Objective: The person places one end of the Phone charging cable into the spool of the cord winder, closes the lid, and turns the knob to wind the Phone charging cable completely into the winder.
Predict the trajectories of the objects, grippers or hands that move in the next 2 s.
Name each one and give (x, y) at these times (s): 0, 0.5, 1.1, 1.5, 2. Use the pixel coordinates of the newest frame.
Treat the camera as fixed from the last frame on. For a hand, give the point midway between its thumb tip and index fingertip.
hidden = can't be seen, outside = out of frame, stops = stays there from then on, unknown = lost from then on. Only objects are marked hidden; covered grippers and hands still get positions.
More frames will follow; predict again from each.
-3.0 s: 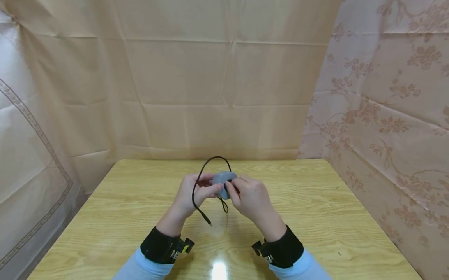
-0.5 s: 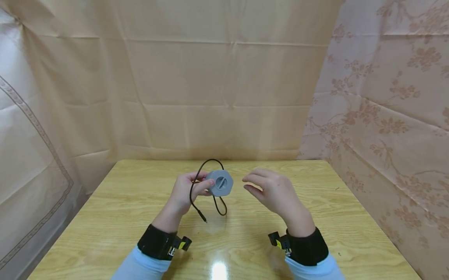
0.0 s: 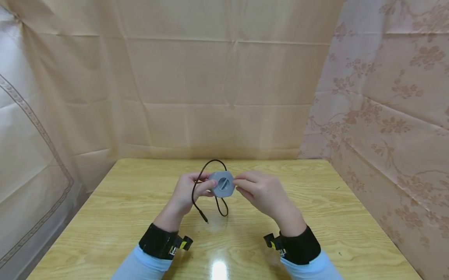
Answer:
right hand: (235, 187) (226, 193) (225, 194) (225, 192) (228, 186)

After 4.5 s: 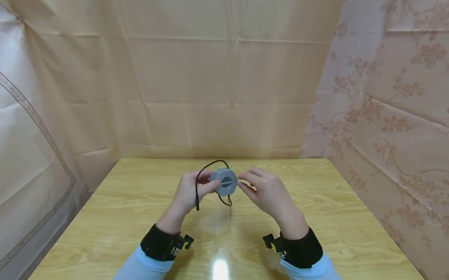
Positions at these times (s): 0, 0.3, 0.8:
right hand: (239, 183) (234, 187) (228, 189)

